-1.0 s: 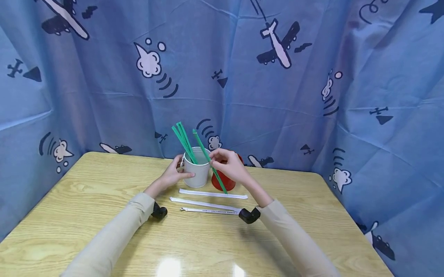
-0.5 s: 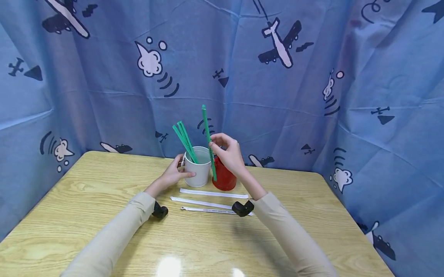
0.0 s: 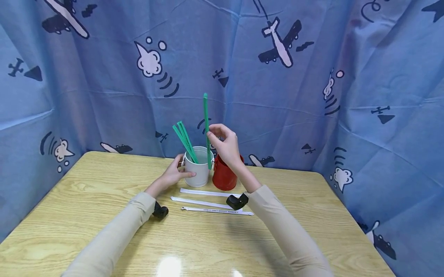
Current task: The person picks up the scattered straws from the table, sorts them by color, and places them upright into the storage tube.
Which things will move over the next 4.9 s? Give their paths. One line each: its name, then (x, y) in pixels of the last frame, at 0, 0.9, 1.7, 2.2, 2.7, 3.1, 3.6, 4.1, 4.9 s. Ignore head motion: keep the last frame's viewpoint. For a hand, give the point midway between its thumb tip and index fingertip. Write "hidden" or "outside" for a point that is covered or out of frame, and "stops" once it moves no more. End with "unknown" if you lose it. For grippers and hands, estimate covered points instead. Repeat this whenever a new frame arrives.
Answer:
green wrapped straw: (207, 131) (205, 133) (186, 149) stops
left hand: (199, 163) (199, 163) (199, 163) (198, 163) (192, 169) (192, 183) (213, 197) (221, 206) (222, 212)
right hand: (216, 131) (213, 130) (209, 146) (218, 146) (231, 148) (240, 153) (243, 159) (242, 162) (242, 164)

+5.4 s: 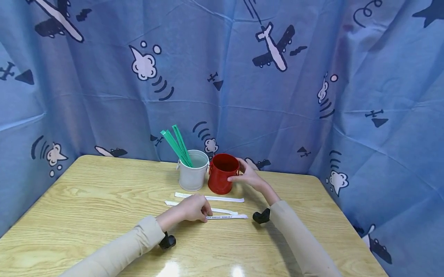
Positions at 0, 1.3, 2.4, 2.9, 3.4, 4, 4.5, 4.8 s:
white wrapped straw with printed text: (212, 218) (215, 180) (226, 144) (225, 136) (231, 142) (235, 154) (234, 162) (234, 162)
left hand: (216, 218) (220, 184) (231, 149) (231, 141) (237, 145) (239, 159) (238, 160) (236, 162)

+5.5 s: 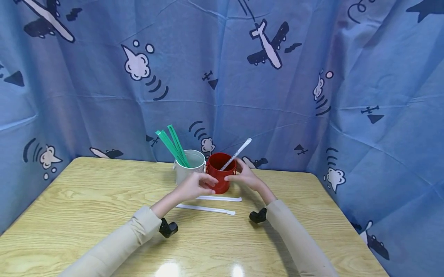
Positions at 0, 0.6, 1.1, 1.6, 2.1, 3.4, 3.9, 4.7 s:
white wrapped straw: (201, 209) (201, 209) (201, 209) (200, 208) (200, 209) (204, 188) (213, 174) (226, 149)
left hand: (223, 187) (209, 201) (207, 205) (206, 207) (205, 208) (211, 190) (220, 176) (232, 151)

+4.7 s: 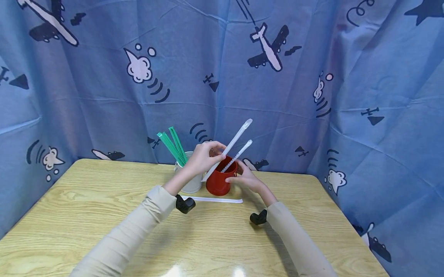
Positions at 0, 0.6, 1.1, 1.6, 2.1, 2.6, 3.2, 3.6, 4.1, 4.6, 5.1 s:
white wrapped straw: (227, 151) (233, 137) (231, 147) (229, 156) (234, 164) stops
white wrapped straw: (209, 199) (209, 199) (209, 199) (209, 199) (209, 199) (209, 199) (209, 199) (208, 201) (207, 204) (208, 196) (211, 183)
left hand: (233, 153) (240, 140) (238, 148) (236, 156) (233, 159) (228, 172) (217, 196) (214, 198) (213, 203) (212, 197) (216, 184)

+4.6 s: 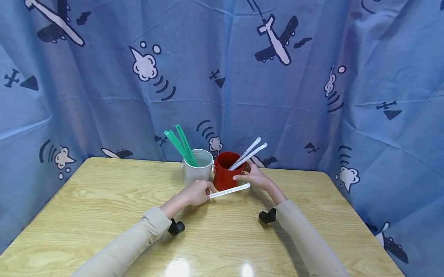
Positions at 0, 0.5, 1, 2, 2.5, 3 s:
white wrapped straw: (215, 195) (218, 182) (224, 162) (233, 133) (233, 146) (241, 159)
left hand: (219, 195) (223, 182) (229, 163) (238, 138) (238, 148) (238, 152)

